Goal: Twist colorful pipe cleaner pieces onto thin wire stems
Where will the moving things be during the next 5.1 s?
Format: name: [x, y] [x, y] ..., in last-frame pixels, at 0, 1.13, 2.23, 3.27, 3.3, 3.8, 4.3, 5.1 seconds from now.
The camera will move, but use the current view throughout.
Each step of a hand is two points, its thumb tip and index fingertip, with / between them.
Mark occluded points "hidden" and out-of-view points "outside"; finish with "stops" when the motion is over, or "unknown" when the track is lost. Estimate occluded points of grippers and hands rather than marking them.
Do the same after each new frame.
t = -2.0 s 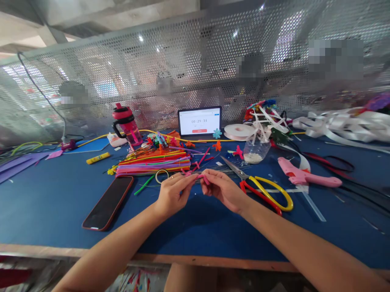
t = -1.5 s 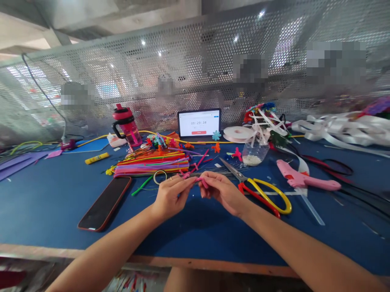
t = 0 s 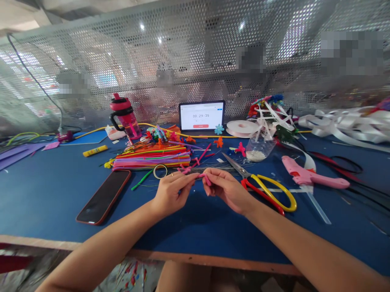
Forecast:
pink pipe cleaner piece: [206, 178] [214, 177] [200, 182] [187, 169] [186, 169] [186, 168] [190, 172] [190, 173]
pink hot glue gun: [308, 176] [308, 176] [308, 176] [308, 176] [308, 176] [308, 176] [305, 173] [235, 192]
right hand: [205, 173]/[209, 185] [219, 183]/[216, 186] [202, 183]/[203, 186] [204, 188]/[204, 188] [204, 189]/[204, 189] [242, 180]/[239, 178] [310, 180]/[303, 168] [233, 197]/[232, 198]

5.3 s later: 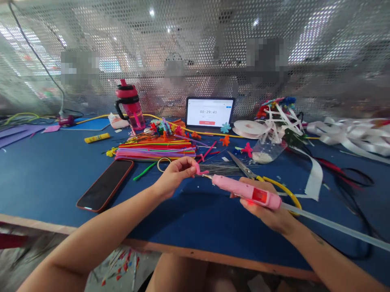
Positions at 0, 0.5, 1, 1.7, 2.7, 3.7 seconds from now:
pink hot glue gun: [249, 192] [247, 192] [249, 194] [252, 194] [256, 192] [249, 201]
right hand: [242, 198]/[241, 200] [241, 197]/[243, 202] [241, 198]/[248, 203] [245, 197]/[255, 203] [249, 195]/[257, 201] [242, 200]/[246, 203]

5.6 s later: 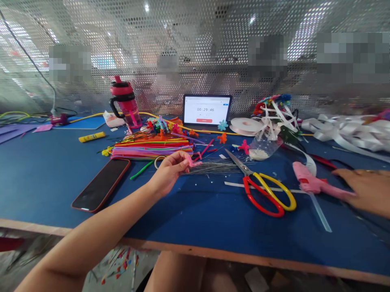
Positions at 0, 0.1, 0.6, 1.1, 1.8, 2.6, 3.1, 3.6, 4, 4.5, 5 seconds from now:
pink pipe cleaner piece: [191, 162] [190, 161] [184, 163] [191, 177] [192, 178] [192, 178] [192, 177] stops
pink hot glue gun: [316, 183] [302, 179] stops
left hand: [191, 161]/[189, 163] [190, 160]/[188, 161] [184, 159]/[182, 159] [192, 173]/[190, 174] stops
right hand: [327, 176]/[336, 173] [285, 180]/[292, 176] [205, 187]/[205, 190] [225, 180]/[224, 180] [226, 179]/[224, 178] [225, 180]/[224, 179] [225, 181]/[224, 180] [225, 180]/[224, 178] [224, 179]/[219, 176] stops

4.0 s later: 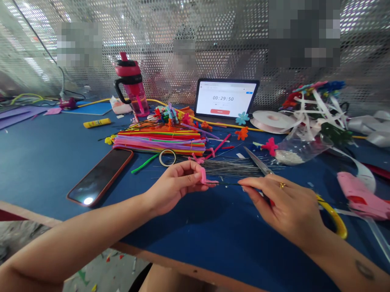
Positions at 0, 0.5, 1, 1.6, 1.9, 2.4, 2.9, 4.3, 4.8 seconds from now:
left hand: [205, 175]/[204, 174] [205, 177]/[204, 175] [205, 176]/[202, 175] [205, 177]/[203, 176] [206, 180]/[204, 177] [208, 182]/[204, 177] [208, 183]/[204, 177] [210, 187]/[205, 180] [211, 188]/[206, 181]

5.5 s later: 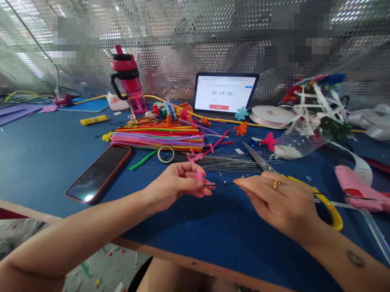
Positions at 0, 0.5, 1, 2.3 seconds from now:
pink pipe cleaner piece: [199, 175] [199, 175] [199, 177] [205, 188]
thin dark wire stem: [233, 183] [233, 183] [236, 183] [247, 196]
left hand: [207, 183]/[203, 176] [208, 184]/[203, 176] [210, 184]/[204, 176] [218, 194]/[209, 189]
right hand: [247, 185]/[236, 182] [246, 186]/[236, 182] [238, 189]/[234, 180] [230, 194]/[225, 196]

